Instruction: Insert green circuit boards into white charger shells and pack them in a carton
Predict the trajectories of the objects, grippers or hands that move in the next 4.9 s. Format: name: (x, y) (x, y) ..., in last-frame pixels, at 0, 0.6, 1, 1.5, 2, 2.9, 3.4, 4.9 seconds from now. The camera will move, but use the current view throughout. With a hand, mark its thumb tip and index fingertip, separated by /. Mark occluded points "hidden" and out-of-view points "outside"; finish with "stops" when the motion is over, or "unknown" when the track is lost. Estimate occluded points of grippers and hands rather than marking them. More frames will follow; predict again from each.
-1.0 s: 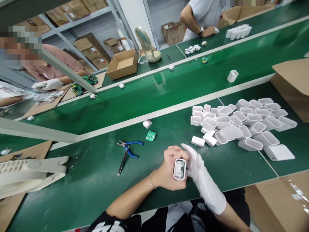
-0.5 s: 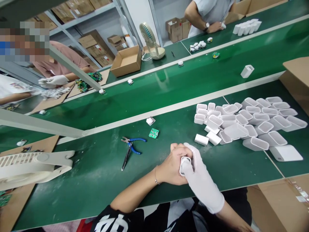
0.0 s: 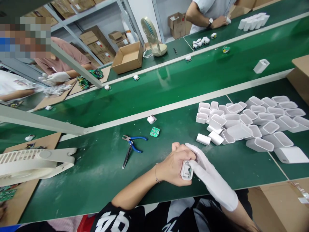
white charger shell: (187, 170) (182, 153) (145, 101) (142, 99) stops
white charger shell: (204, 139) (204, 139) (204, 139) (201, 143) (126, 139) (144, 167) (144, 165) (148, 167)
green circuit board with white padding: (154, 132) (154, 132) (154, 132) (154, 132) (153, 133) (160, 155) (155, 165) (158, 166)
left hand: (191, 175)/(191, 161) (192, 167)/(191, 144) (150, 102)/(148, 93) (200, 149)/(199, 141) (127, 136)/(131, 131) (138, 159)/(154, 163) (140, 156)/(155, 163) (143, 157)/(159, 163)
right hand: (190, 160)/(185, 145) (200, 157)/(194, 154) (221, 154)/(217, 149) (209, 150)/(207, 143) (151, 125)/(161, 128) (158, 158)/(157, 146) (155, 168)/(143, 163) (153, 165)/(150, 147)

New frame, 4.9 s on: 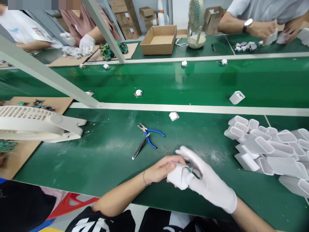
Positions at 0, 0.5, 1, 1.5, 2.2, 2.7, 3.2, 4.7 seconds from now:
white charger shell: (178, 176) (174, 166) (176, 169) (175, 162) (176, 167) (178, 163) (159, 137) (233, 97)
green circuit board with white padding: (186, 177) (175, 164) (175, 169) hidden hidden hidden (161, 138) hidden
green circuit board with white padding: (139, 93) (139, 93) (139, 93) (139, 93) (139, 93) (139, 93) (139, 93) (202, 144)
green circuit board with white padding: (90, 93) (90, 93) (90, 93) (90, 93) (90, 93) (90, 93) (90, 93) (154, 97)
left hand: (175, 163)/(184, 171) (173, 152)/(179, 167) (180, 151)/(182, 165) (181, 149)/(178, 165) unknown
right hand: (185, 176)/(179, 151) (188, 186)/(182, 161) (183, 174)/(176, 168) (173, 190)/(171, 165) (174, 198)/(174, 167) (178, 163)/(172, 160) (183, 93)/(187, 87) (201, 148)/(201, 145)

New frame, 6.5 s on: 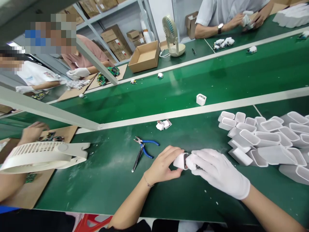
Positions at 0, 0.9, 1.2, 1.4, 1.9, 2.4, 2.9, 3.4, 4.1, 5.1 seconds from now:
white charger shell: (181, 161) (187, 170) (189, 168) (191, 167) (194, 169) (194, 168) (193, 168) (194, 168) (174, 100) (177, 103)
white charger shell: (227, 124) (227, 124) (227, 124) (227, 124) (227, 124) (227, 124) (227, 124) (227, 124) (227, 124) (167, 152)
green circuit board with white padding: (190, 162) (189, 170) (190, 168) (192, 165) (194, 169) (193, 168) (192, 167) (192, 167) hidden hidden
left hand: (180, 165)/(187, 153) (195, 182)/(194, 159) (198, 182)/(195, 159) (198, 176)/(195, 159) (202, 178)/(195, 159) (196, 172)/(196, 159) (200, 180)/(195, 159) (199, 182)/(195, 159) (179, 100)/(179, 91) (173, 159)/(167, 153)
right hand: (196, 165)/(192, 161) (185, 168)/(178, 159) (189, 161)/(181, 153) (187, 161)/(185, 148) (193, 161)/(184, 153) (191, 162)/(185, 152) (189, 164)/(183, 154) (196, 152)/(187, 152) (194, 150)/(202, 150) (167, 130)/(168, 123)

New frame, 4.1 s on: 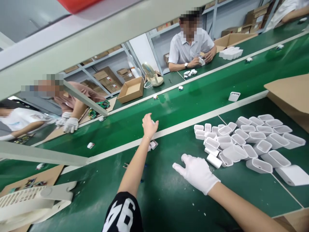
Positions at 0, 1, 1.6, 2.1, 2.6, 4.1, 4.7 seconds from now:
white charger shell: (153, 123) (148, 128) stops
white charger shell: (200, 135) (152, 172) (148, 178) (147, 175) (152, 180) (149, 185) (146, 184)
green circuit board with white padding: (154, 144) (152, 144) (165, 146) (171, 163) (165, 180) (166, 183) (164, 184)
left hand: (159, 121)/(158, 114) (160, 176)/(154, 173) (157, 180)/(154, 175) (157, 180)/(154, 170) (158, 184)/(159, 170) (166, 192)/(158, 175) (166, 197)/(152, 171)
right hand: (176, 163)/(185, 162) (152, 150)/(153, 143) (158, 153)/(167, 145) (167, 167)/(167, 160) (162, 183)/(162, 180) (157, 185)/(158, 171) (160, 175)/(158, 172)

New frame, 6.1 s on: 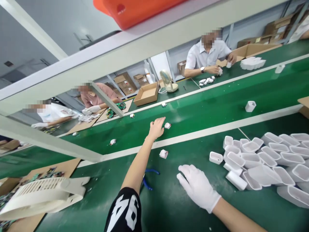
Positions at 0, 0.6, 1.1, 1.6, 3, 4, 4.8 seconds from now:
white charger shell: (154, 126) (180, 133) stops
white charger shell: (216, 157) (216, 157) (216, 157) (197, 170) (168, 200) (182, 200) (152, 136)
green circuit board with white padding: (168, 126) (188, 149) (199, 192) (205, 168) (184, 204) (189, 200) hidden
left hand: (163, 129)/(164, 119) (190, 140)/(190, 147) (206, 161)/(206, 155) (208, 175)/(204, 163) (176, 207)/(176, 187) (190, 218)/(192, 191) (153, 138)/(152, 129)
right hand: (180, 175)/(179, 170) (196, 163)/(196, 150) (203, 204)/(195, 200) (206, 169)/(203, 160) (184, 207)/(183, 214) (181, 197)/(179, 187) (184, 177)/(184, 175)

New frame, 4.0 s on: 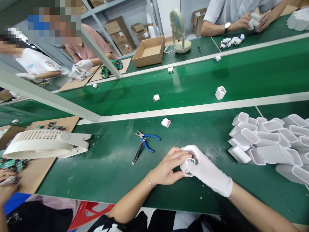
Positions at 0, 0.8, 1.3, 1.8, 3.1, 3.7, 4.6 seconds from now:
white charger shell: (188, 166) (154, 103) (167, 100) (206, 93) stops
white charger shell: hidden hidden hidden hidden (196, 168) (197, 164) (204, 156)
green circuit board with white padding: (156, 98) (156, 98) (183, 92) (273, 159) (227, 180) (224, 173) (221, 156)
left hand: (190, 179)/(195, 159) (156, 105)/(154, 95) (174, 97)/(174, 100) (228, 136)/(217, 124) (195, 172)/(207, 155) (195, 167)/(207, 151) (207, 166)/(210, 148)
right hand: (183, 162)/(181, 154) (186, 146)/(185, 144) (195, 139)/(194, 137) (215, 155)/(214, 147) (208, 180)/(217, 160) (206, 161)/(195, 142) (203, 154)/(198, 141)

